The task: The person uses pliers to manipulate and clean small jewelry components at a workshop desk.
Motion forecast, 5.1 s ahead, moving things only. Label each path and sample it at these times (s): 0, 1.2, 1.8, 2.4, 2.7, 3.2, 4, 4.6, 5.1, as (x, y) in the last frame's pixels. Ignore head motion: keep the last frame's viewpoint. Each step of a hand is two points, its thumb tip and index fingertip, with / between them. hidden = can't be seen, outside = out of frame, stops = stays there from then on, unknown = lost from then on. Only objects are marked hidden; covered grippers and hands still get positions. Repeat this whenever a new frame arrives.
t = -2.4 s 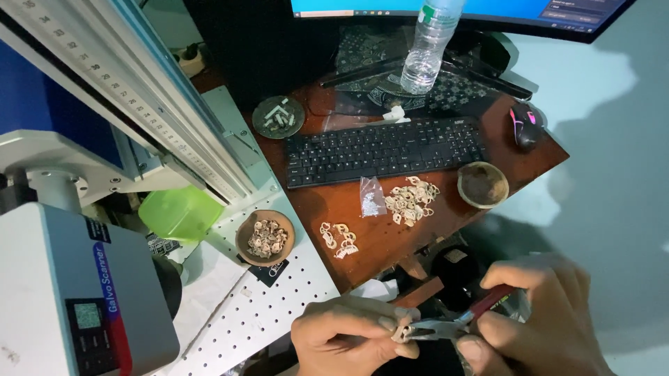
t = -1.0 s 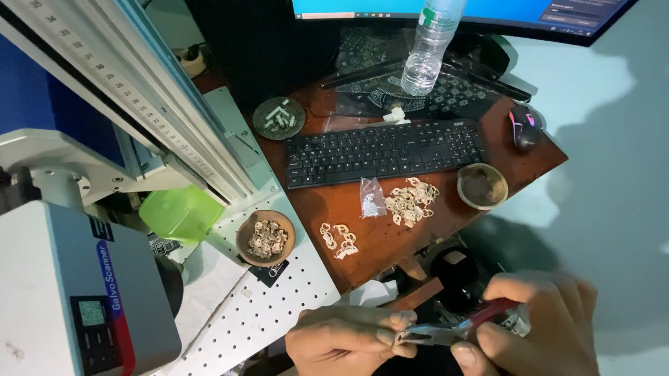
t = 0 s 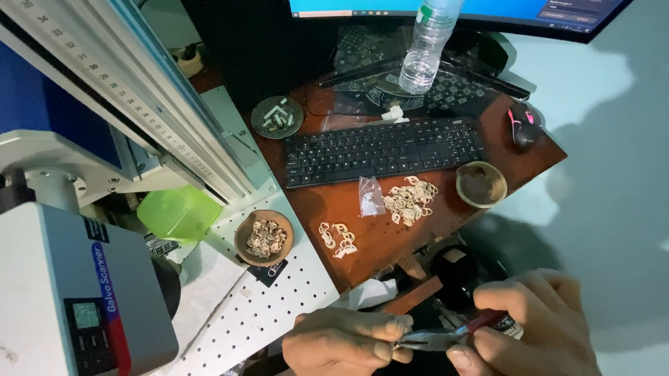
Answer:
red-handled needle-nose pliers: (452, 337) (443, 321) (428, 314) (442, 288) (451, 257) (444, 252) (427, 206) (444, 202) (447, 201)
small rose-gold jewelry piece: (398, 343) (395, 298) (399, 282) (404, 279) (407, 266) (418, 266) hidden hidden hidden
left hand: (396, 362)/(389, 343) (396, 306)/(389, 279) (391, 287)/(370, 246) (397, 284)/(386, 251) (404, 275)/(398, 251) (415, 264)/(408, 243) (337, 265)/(338, 251) (348, 257)/(348, 244) (345, 256)/(351, 255)
right hand: (459, 329)/(490, 361) (451, 337)/(443, 320) (443, 340)/(438, 339) (447, 308)/(423, 302) (438, 278)/(425, 283) (417, 272)/(435, 281) (413, 216)/(426, 222) (428, 213)/(442, 206) (430, 213)/(442, 207)

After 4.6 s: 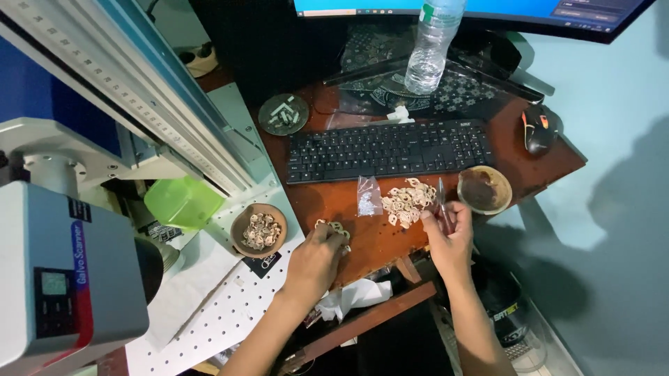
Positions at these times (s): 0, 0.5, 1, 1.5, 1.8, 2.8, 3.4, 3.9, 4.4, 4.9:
red-handled needle-nose pliers: (442, 205) (444, 205) (430, 210) (455, 278) (466, 287) (455, 329) (452, 330) (448, 332) (473, 322) (465, 293)
small rose-gold jewelry piece: (346, 249) (343, 249) (378, 238) (376, 308) (379, 318) (366, 338) (363, 331) (368, 332) (396, 332) hidden
left hand: (342, 255)/(343, 242) (338, 253)/(343, 253) (377, 252)/(376, 243) (364, 326)/(375, 295) (370, 325)/(375, 316) (366, 329)/(369, 334) (364, 324)/(364, 331) (366, 324)/(363, 334) (402, 340)/(400, 327) (411, 304)/(413, 299)
right hand: (425, 215)/(440, 209) (427, 216)/(440, 210) (412, 228)/(411, 230) (399, 305)/(415, 293) (403, 314)/(425, 304) (388, 336)/(409, 325) (387, 331)/(411, 324) (394, 339)/(409, 320) (425, 337)/(437, 322) (423, 308)/(436, 302)

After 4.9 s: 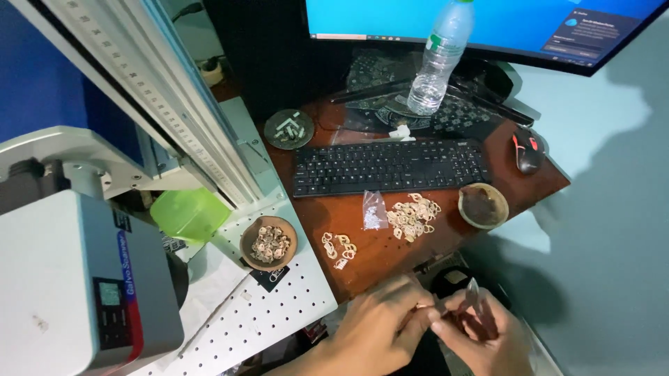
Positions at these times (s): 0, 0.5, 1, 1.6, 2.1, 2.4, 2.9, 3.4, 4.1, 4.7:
red-handled needle-nose pliers: (474, 304) (441, 255) (441, 223) (398, 241) (379, 234) (378, 231) (382, 227) (382, 223) (377, 224) (377, 226)
left hand: (431, 314)/(430, 309) (409, 269)/(412, 282) (330, 260)/(334, 250) (334, 271)/(337, 263) (332, 271)/(335, 265) (332, 270)/(335, 264) (326, 266)/(329, 261) stops
right hand: (434, 320)/(445, 313) (418, 277)/(424, 268) (420, 237)/(427, 231) (389, 248)/(380, 240) (378, 249)/(375, 238) (377, 247)/(375, 229) (377, 234)/(370, 230) (377, 232)/(383, 233) (378, 233)/(384, 224) (381, 236)/(386, 228)

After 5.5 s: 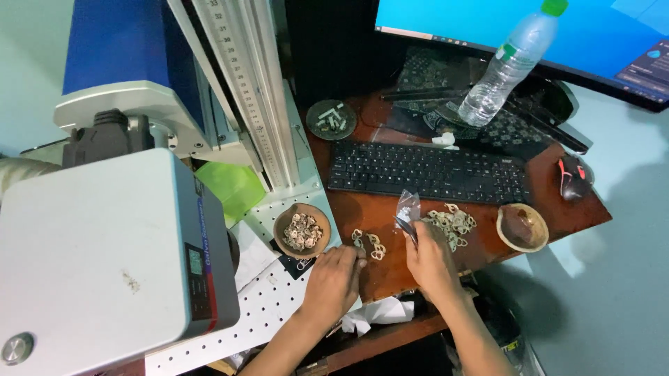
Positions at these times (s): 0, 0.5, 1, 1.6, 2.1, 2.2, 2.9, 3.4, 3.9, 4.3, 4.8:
red-handled needle-nose pliers: (410, 231) (415, 227) (403, 237) (393, 239) (487, 264) (510, 281) (521, 315) (521, 326) (517, 332) (508, 340) (521, 342)
small rose-gold jewelry piece: (362, 255) (361, 254) (361, 254) (367, 258) (450, 248) (460, 264) (461, 291) (464, 301) (463, 300) (462, 294) (464, 300)
left hand: (359, 264)/(361, 260) (359, 265)/(361, 258) (355, 264)/(361, 259) (362, 263)/(364, 258) (442, 256)/(443, 240) (458, 267)/(460, 253) (457, 289)/(457, 301) (467, 301)/(465, 316) (465, 301)/(467, 315) (461, 294)/(464, 312) (461, 296)/(464, 317)
right hand: (406, 237)/(409, 230) (407, 233)/(412, 234) (398, 242)/(403, 248) (399, 247)/(399, 233) (463, 257)/(454, 264) (481, 271)/(472, 272) (487, 291)/(481, 294) (487, 301)/(481, 304) (485, 304)/(479, 305) (477, 299)/(474, 295) (484, 299)/(480, 300)

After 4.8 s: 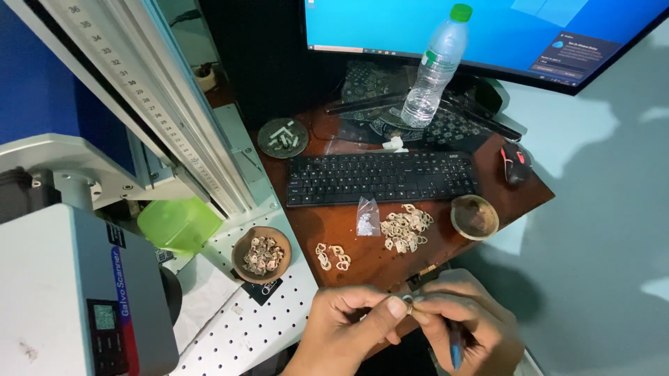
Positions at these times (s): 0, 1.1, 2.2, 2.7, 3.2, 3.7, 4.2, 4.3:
red-handled needle-nose pliers: (455, 336) (458, 315) (445, 335) (446, 320) (458, 271) (441, 263) (444, 267) (451, 268)
small rose-gold jewelry piece: (408, 302) (406, 291) (411, 291) (409, 285) (408, 279) (402, 265) (403, 266) (409, 270)
left hand: (403, 299)/(410, 319) (394, 278)/(396, 315) (404, 288)/(418, 300) (399, 280)/(405, 309) (397, 273)/(410, 281) (399, 265)/(415, 283) (402, 268)/(416, 283) (407, 275)/(412, 289)
right hand: (418, 299)/(416, 301) (422, 296)/(414, 286) (411, 294)/(413, 292) (421, 290)/(416, 279) (433, 276)/(419, 270) (410, 264)/(407, 264) (411, 266)/(407, 266) (418, 270)/(414, 270)

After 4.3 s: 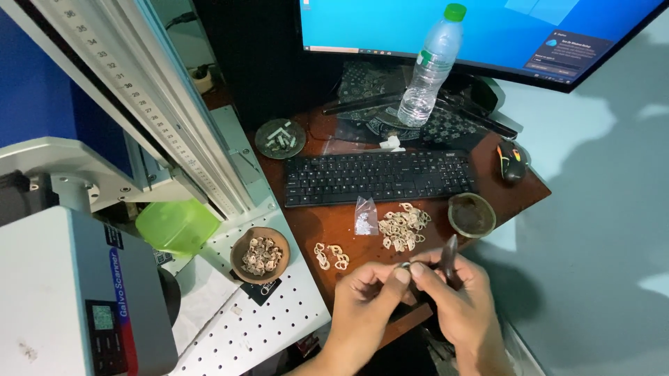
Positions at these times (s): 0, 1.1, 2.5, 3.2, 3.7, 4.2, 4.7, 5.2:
red-handled needle-nose pliers: (447, 265) (469, 320) (454, 319) (480, 296) (471, 345) (469, 348) stops
small rose-gold jewelry piece: (406, 267) (419, 340) (421, 329) (410, 322) (416, 338) (416, 343) stops
left hand: (404, 272)/(409, 286) (413, 328)/(412, 354) (423, 328)/(407, 346) (401, 310)/(399, 338) (416, 335)/(411, 353) (421, 336)/(420, 359) stops
right hand: (415, 268)/(411, 268) (430, 333)/(413, 332) (425, 326)/(426, 337) (487, 301)/(459, 310) (470, 348)/(503, 368) (471, 358)/(503, 365) (469, 350)/(503, 364) (464, 347)/(503, 369)

